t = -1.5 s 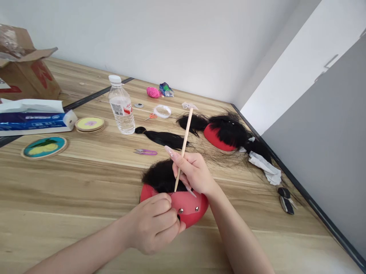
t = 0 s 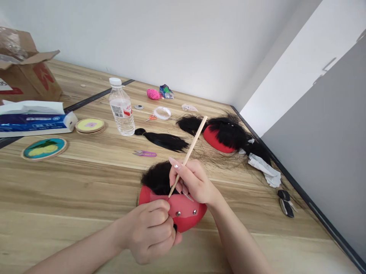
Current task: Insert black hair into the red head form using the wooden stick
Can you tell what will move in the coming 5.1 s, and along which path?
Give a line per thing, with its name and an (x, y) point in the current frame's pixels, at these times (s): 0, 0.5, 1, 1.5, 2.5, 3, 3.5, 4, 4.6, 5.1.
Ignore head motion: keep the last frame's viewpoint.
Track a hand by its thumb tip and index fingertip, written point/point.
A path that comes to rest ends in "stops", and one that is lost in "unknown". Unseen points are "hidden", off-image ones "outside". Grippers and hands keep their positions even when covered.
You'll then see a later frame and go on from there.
wooden stick: (188, 157) (191, 158) (190, 157) (189, 157) (193, 155) (193, 154) (192, 151) (191, 149) (192, 146) (192, 145)
small lock of black hair: (175, 228) (175, 226) (175, 227) (175, 227) (172, 223) (170, 221) (170, 219) stops
left hand: (180, 226)/(167, 234) (176, 227)/(170, 234) (175, 227)/(170, 236) (177, 226)/(170, 234) (170, 224)/(165, 236) (169, 221)/(164, 234) (170, 219)/(164, 232) (169, 216)/(166, 229) stops
right hand: (172, 162)/(172, 188) (175, 161)/(174, 187) (177, 159)/(174, 186) (177, 155)/(174, 185) (182, 151)/(182, 179) (183, 149)/(185, 175) (182, 146)/(182, 167) (184, 143)/(182, 162) (183, 144)/(181, 159) (181, 143)/(181, 158)

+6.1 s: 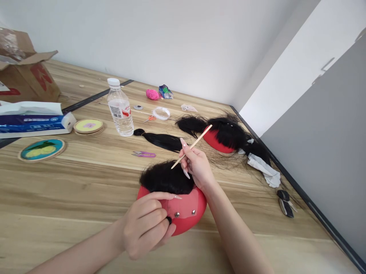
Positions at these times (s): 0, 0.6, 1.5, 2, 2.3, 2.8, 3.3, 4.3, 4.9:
wooden stick: (192, 147) (191, 148) (194, 146) (197, 144) (196, 147) (200, 177) (190, 180) (188, 197) (185, 210)
small lock of black hair: (169, 220) (169, 220) (169, 220) (169, 220) (167, 219) (147, 194) (141, 193) hidden hidden
right hand: (182, 143)/(181, 157) (180, 145)/(181, 157) (181, 144)/(180, 155) (180, 149)/(179, 159) (183, 153)/(185, 162) (170, 179)/(166, 162) (167, 175)/(162, 163) (173, 175)/(162, 168) (166, 188)/(155, 186)

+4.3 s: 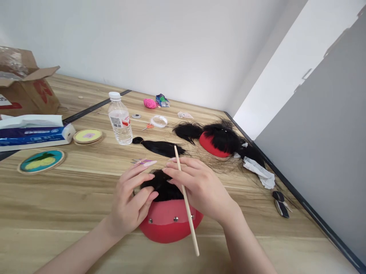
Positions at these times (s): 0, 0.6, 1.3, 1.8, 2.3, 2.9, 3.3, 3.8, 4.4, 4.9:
wooden stick: (186, 200) (184, 211) (182, 210) (173, 213) (186, 204) (175, 214) (189, 205) (193, 201) (188, 194) (209, 186)
small lock of black hair: hidden hidden hidden hidden hidden hidden (152, 206) (153, 213) (160, 231) (159, 220)
left hand: (151, 189)/(155, 192) (152, 201)/(155, 197) (145, 174)/(154, 177) (144, 178)/(145, 197) (146, 177)/(145, 197) (147, 179)/(147, 198) (150, 206)/(159, 213) (153, 214)/(150, 218) (164, 233)/(168, 230) (160, 219)/(164, 223)
right hand: (172, 180)/(162, 174) (166, 192)/(156, 190) (166, 184)/(154, 177) (159, 194)/(149, 182) (175, 177)/(166, 174) (160, 189)/(154, 186) (175, 176)/(166, 179) (170, 195)/(170, 171) (170, 184)/(166, 173) (186, 168)/(178, 174)

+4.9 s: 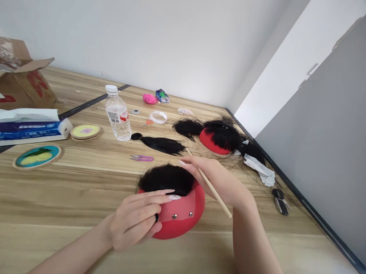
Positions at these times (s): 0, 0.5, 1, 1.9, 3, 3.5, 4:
wooden stick: (209, 183) (197, 199) (187, 199) (191, 189) (184, 155) (180, 155) (179, 155)
small lock of black hair: (157, 218) (154, 206) (148, 210) (153, 210) (154, 199) stops
left hand: (158, 217)/(162, 221) (155, 205)/(161, 207) (151, 213)/(153, 214) (155, 209)/(161, 211) (152, 200)/(158, 205) stops
right hand: (185, 165)/(177, 171) (173, 192)/(174, 172) (166, 192)/(171, 171) (172, 174)/(173, 174) (163, 160)/(169, 183) (160, 164)/(169, 185) (158, 166)/(168, 185)

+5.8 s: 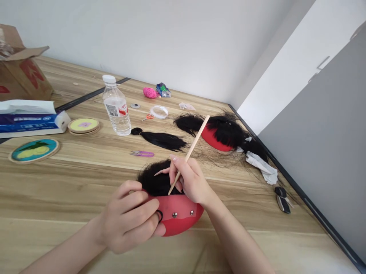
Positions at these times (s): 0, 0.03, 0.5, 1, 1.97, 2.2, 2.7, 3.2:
wooden stick: (189, 155) (189, 155) (188, 156) (187, 156) (188, 156) (186, 157) (180, 155) (179, 157)
small lock of black hair: (160, 215) (160, 215) (167, 201) (167, 209) (167, 224) (167, 228) (168, 238) (167, 233)
left hand: (161, 218)/(155, 219) (161, 218)/(155, 219) (167, 203)/(164, 212) (163, 202)/(161, 213) (169, 224)/(159, 231) unknown

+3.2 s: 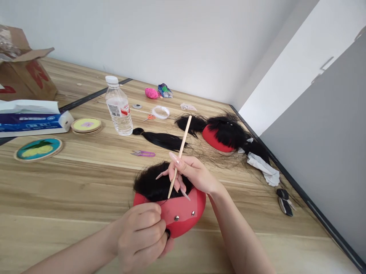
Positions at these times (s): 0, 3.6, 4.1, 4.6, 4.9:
wooden stick: (180, 157) (189, 160) (191, 160) stops
small lock of black hair: (168, 233) hidden hidden (171, 243) (171, 244)
right hand: (172, 156)/(171, 181) (174, 154)/(176, 183) (174, 155)/(178, 185) (175, 153)/(178, 183) (177, 151)/(180, 177)

